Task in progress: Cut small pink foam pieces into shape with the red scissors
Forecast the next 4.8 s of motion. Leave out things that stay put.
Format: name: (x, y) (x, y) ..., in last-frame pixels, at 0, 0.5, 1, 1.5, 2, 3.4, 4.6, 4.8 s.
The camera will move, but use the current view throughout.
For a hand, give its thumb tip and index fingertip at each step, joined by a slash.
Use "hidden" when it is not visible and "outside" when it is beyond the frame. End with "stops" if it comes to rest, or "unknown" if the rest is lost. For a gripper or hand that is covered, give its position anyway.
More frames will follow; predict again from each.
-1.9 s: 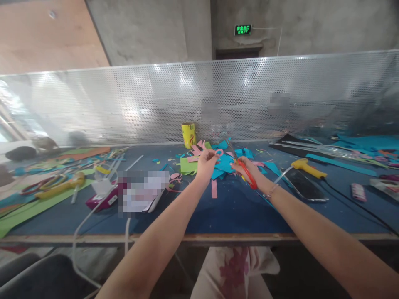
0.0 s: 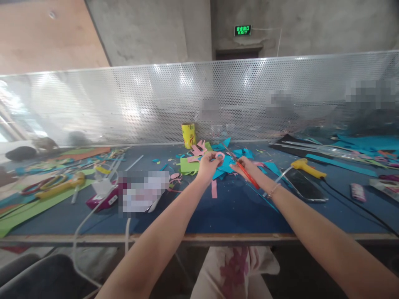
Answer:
right hand: (229, 168)/(238, 166) (228, 170)/(235, 173) (228, 169)/(235, 173) (228, 170)/(234, 173) (229, 170)/(235, 175) stops

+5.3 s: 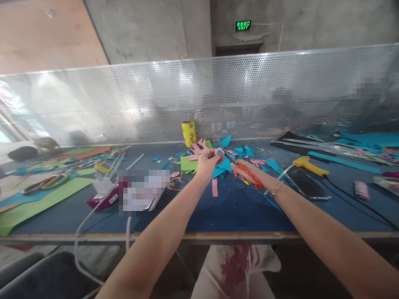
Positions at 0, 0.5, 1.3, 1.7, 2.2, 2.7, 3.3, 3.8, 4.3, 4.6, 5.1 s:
red-handled scissors: (241, 167) (241, 167) (241, 167) (241, 165) (244, 158) (246, 157) (245, 156) (242, 160) (241, 162) (242, 157) (247, 155)
small pink foam ring: (219, 152) (219, 152) (219, 152) (217, 151) (230, 161) (230, 162) (229, 160) (230, 164) (228, 162) (229, 162) (232, 160)
left hand: (225, 152)/(219, 154) (224, 151)/(219, 154) (224, 151)/(219, 154) (222, 151)/(217, 153) (235, 161)/(229, 163) (235, 163)/(229, 164) (234, 160)/(227, 163) (233, 165)/(228, 166) (234, 164)/(230, 164) (233, 164)/(229, 162) (236, 163)/(231, 164)
right hand: (228, 166)/(236, 174) (228, 166)/(236, 174) (228, 167)/(235, 173) (229, 164)/(236, 174) (232, 161)/(237, 160) (233, 159)/(239, 160) (230, 161)/(239, 161) (228, 166)/(238, 162) (229, 164)/(236, 161) (232, 163)/(239, 161) (232, 159)/(241, 159)

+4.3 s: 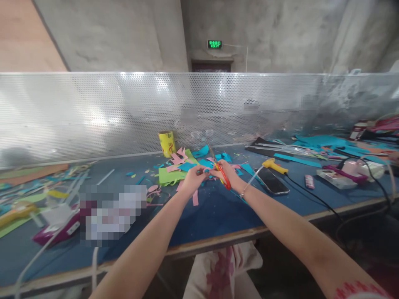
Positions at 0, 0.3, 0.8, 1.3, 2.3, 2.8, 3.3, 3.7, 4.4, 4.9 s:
small pink foam ring: (207, 170) (207, 170) (210, 168) (193, 157) (197, 160) (197, 159) (196, 158) (196, 157) (199, 158) (200, 159)
left hand: (212, 172)/(209, 172) (211, 171)/(207, 170) (214, 171)/(210, 172) (197, 159)/(193, 163) (201, 161)/(196, 165) (201, 161)/(198, 163) (199, 159)/(192, 161) (197, 158)/(193, 160) (198, 160)/(194, 161) (198, 161)/(196, 161)
right hand: (208, 172)/(214, 168) (210, 171)/(217, 168) (210, 167)/(218, 166) (207, 174)/(215, 175) (206, 176)/(213, 178) stops

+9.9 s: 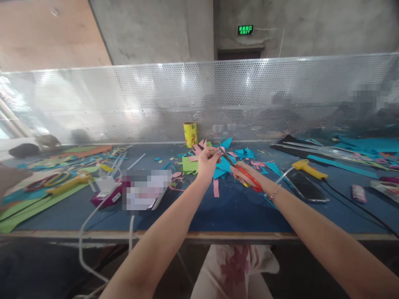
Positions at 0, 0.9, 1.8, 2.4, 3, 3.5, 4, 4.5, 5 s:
red-handled scissors: (241, 169) (239, 169) (239, 170) (239, 168) (243, 163) (242, 164) (243, 159) stops
small pink foam ring: (221, 151) (223, 150) (223, 151) (219, 149) (232, 163) (234, 167) stops
left hand: (222, 152)/(217, 152) (222, 152)/(219, 151) (220, 152)/(220, 151) (218, 151)/(217, 146) (231, 165)/(231, 163) (238, 171)/(233, 170) (239, 170)/(232, 167) (239, 165)/(234, 167) (239, 166)/(234, 170)
right hand: (227, 169)/(236, 174) (227, 169)/(235, 175) (228, 170)/(235, 175) (228, 168)/(235, 177) (231, 164)/(238, 164) (230, 169)/(238, 167) (233, 165)/(239, 164) stops

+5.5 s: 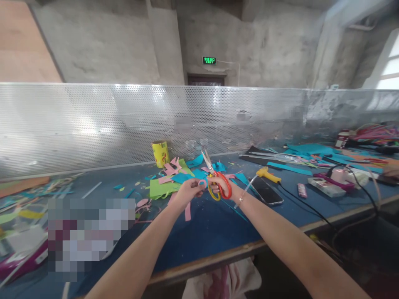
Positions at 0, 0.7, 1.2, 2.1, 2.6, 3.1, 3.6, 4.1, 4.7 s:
red-handled scissors: (214, 175) (213, 178) (212, 178) (211, 185) stops
small pink foam ring: (202, 184) (199, 184) (197, 182) (187, 172) stops
left hand: (208, 185)/(203, 186) (205, 185)/(201, 185) (204, 184)/(200, 183) (192, 171)/(189, 175) stops
right hand: (206, 180)/(212, 181) (205, 180)/(210, 186) (205, 181)/(210, 186) (203, 187)/(210, 186) (202, 188)/(209, 187) (203, 188)/(208, 189) stops

